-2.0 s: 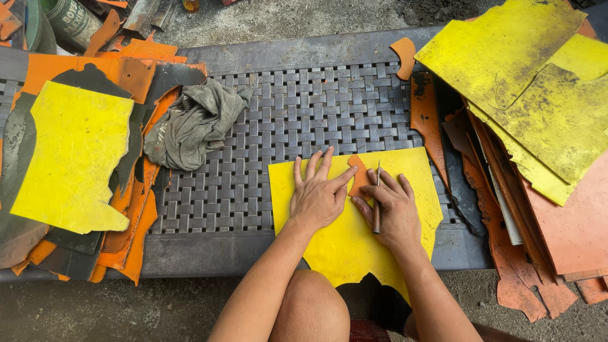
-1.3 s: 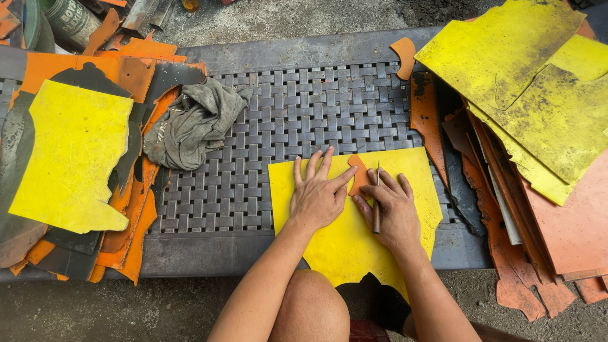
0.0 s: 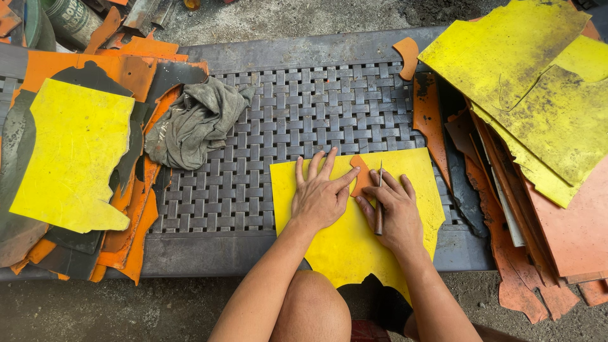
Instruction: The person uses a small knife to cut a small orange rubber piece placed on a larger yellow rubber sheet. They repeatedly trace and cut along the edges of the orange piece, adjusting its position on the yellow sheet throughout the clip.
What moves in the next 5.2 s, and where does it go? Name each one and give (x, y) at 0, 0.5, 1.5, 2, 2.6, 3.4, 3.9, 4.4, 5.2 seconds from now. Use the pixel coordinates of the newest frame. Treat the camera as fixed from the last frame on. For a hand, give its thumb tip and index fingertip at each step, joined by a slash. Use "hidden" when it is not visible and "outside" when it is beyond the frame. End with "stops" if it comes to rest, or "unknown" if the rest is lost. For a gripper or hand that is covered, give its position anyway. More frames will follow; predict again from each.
small curved orange rubber template: (362, 177) (362, 176) (361, 176) (360, 168) (367, 175) (368, 170) (370, 192) (373, 197) (357, 160)
small wooden-handled knife: (379, 202) (379, 203) (379, 202) (379, 201) (411, 155) (402, 206) (398, 236) (395, 227) (474, 212)
left hand: (344, 187)/(359, 171) (345, 187)/(359, 171) (348, 187)/(360, 168) (355, 185)/(359, 177) (352, 187)/(356, 168) (358, 184)/(356, 179) (359, 192)/(359, 188) (361, 189)/(366, 183) (373, 183)/(379, 182)
right hand: (360, 201)/(365, 190) (359, 200)/(366, 189) (359, 201)/(366, 190) (364, 202)/(366, 188) (390, 143)/(381, 153) (388, 189)/(392, 200) (382, 214)/(371, 218) (374, 206)/(366, 213) (445, 174)/(443, 192)

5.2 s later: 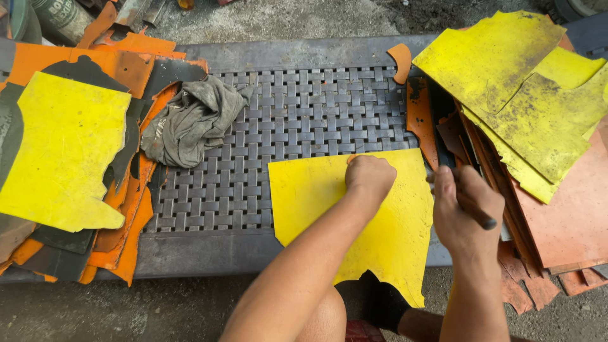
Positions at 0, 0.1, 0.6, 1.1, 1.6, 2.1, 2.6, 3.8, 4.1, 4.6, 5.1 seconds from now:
small curved orange rubber template: (352, 160) (354, 175) (353, 188) (353, 189) (353, 184) (353, 181) (349, 171) (316, 197) (317, 195) (360, 163) (361, 159)
small wooden-handled knife: (467, 207) (459, 179) (355, 150) (350, 150) (328, 143) (348, 125) (448, 161) (391, 203) (406, 207) (386, 187) (382, 187)
yellow rubber sheet with a notched edge: (350, 218) (350, 218) (350, 218) (350, 218) (350, 218) (350, 218) (350, 218) (338, 207) (333, 207) stops
left hand: (368, 183)/(373, 181) (370, 193)/(368, 186) (380, 187)/(375, 185) (378, 185)/(375, 186) (385, 174)/(380, 171) (367, 185)/(359, 170) (364, 204)/(360, 191) (294, 203)/(308, 194) (306, 201)/(306, 182) (359, 185)/(349, 155) (359, 180)/(354, 157)
right hand: (441, 172)/(438, 189) (426, 146)/(423, 159) (334, 164)/(351, 169) (332, 167)/(347, 176) (318, 151)/(328, 150) (331, 133)/(340, 143) (417, 137)/(414, 145) (386, 191)/(388, 184) (396, 188)/(394, 184) (364, 189)/(369, 164) (362, 188)/(366, 168)

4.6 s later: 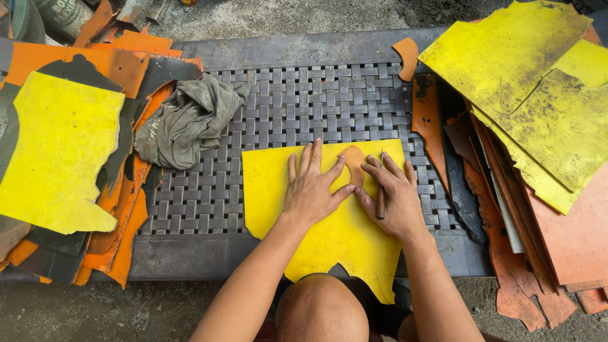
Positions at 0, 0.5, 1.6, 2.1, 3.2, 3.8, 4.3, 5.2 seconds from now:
left hand: (353, 188)/(343, 155) (353, 183)/(349, 158) (350, 184)/(348, 156) (346, 181)/(347, 157) (335, 178)/(346, 158) (335, 179)/(346, 159) (335, 178)/(347, 158) (346, 185)/(353, 164)

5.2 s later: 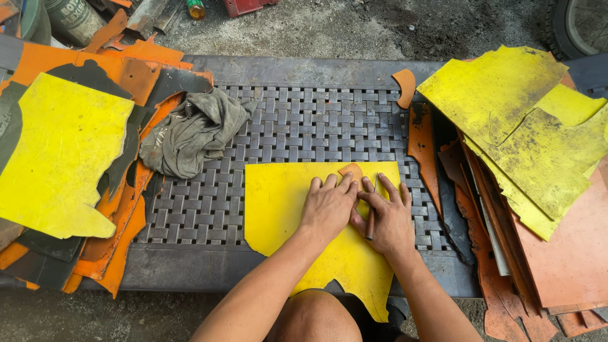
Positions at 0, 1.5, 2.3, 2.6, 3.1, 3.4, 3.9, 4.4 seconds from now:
small curved orange rubber template: (352, 175) (354, 176) hidden hidden (345, 193) (346, 195) (348, 189) (347, 186)
small wooden-handled knife: (371, 213) (395, 243) (354, 248) (445, 235) (347, 156) (345, 153) (328, 149) (356, 135)
left hand: (345, 203)/(352, 183) (349, 189)/(347, 184) (362, 186)/(361, 190) (362, 190)/(363, 191) (368, 200)/(367, 194) (370, 200)/(365, 193) (371, 199)/(364, 191) (363, 198)/(355, 179)
right hand: (352, 214)/(358, 192) (382, 217)/(372, 226) (342, 231)/(347, 224) (428, 195)/(424, 202) (327, 168)/(342, 173) (329, 170)/(341, 175) (310, 158)/(322, 156) (338, 136)/(345, 150)

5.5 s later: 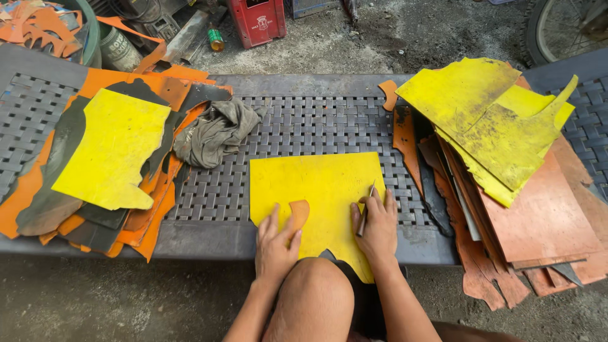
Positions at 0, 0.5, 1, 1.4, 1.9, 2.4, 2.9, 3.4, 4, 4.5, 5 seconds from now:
small curved orange rubber template: (297, 218) (296, 216) (304, 223) (327, 208) (347, 181) (353, 174) (354, 169) stops
small wooden-handled knife: (365, 213) (374, 219) (367, 222) (371, 221) (363, 204) (366, 204) (373, 195) stops
left hand: (299, 235)/(292, 218) (297, 233)/(288, 217) (295, 233)/(293, 220) (313, 212)/(318, 199) (339, 200)/(338, 177) (344, 187)/(348, 165) (348, 187)/(348, 165) (348, 185)/(349, 163) (349, 185)/(348, 163) (339, 177)/(348, 162) (337, 177)/(349, 163)
right hand: (355, 207)/(364, 203) (367, 208)/(374, 203) (362, 211)/(368, 208) (365, 211)/(369, 206) (344, 203)/(351, 187) (352, 192)/(358, 180) (355, 190)/(360, 176) stops

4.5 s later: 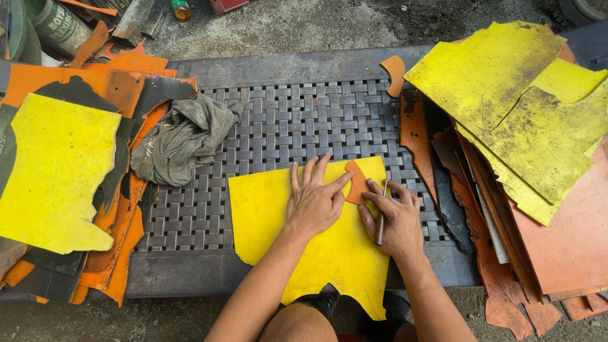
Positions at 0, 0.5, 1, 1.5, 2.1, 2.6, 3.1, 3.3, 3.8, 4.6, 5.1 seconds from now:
small curved orange rubber template: (358, 182) (358, 182) (359, 183) (358, 183) (358, 175) (362, 176) (362, 179) (363, 179) (362, 177) (370, 198) (349, 164)
small wooden-handled knife: (382, 216) (382, 215) (382, 216) (382, 216) (380, 217) (404, 162) (400, 158) (397, 161) (384, 227) (388, 231) (469, 196)
left hand: (340, 193)/(351, 173) (338, 192)/(352, 174) (338, 193)/(351, 174) (338, 193)/(351, 174) (356, 206)/(355, 183) (353, 195)/(351, 196) (348, 200)/(347, 192) (349, 201)/(349, 198) (356, 191)/(352, 187) (358, 193)/(360, 188) (370, 186)/(371, 190)
right hand: (361, 207)/(365, 194) (363, 208)/(366, 194) (363, 209)/(366, 194) (364, 209)/(366, 195) (364, 214)/(366, 194) (387, 150)/(374, 155) (384, 147)/(371, 157) (380, 150)/(369, 159) (376, 203)/(380, 214) (368, 209)/(360, 212) (441, 162)/(432, 177)

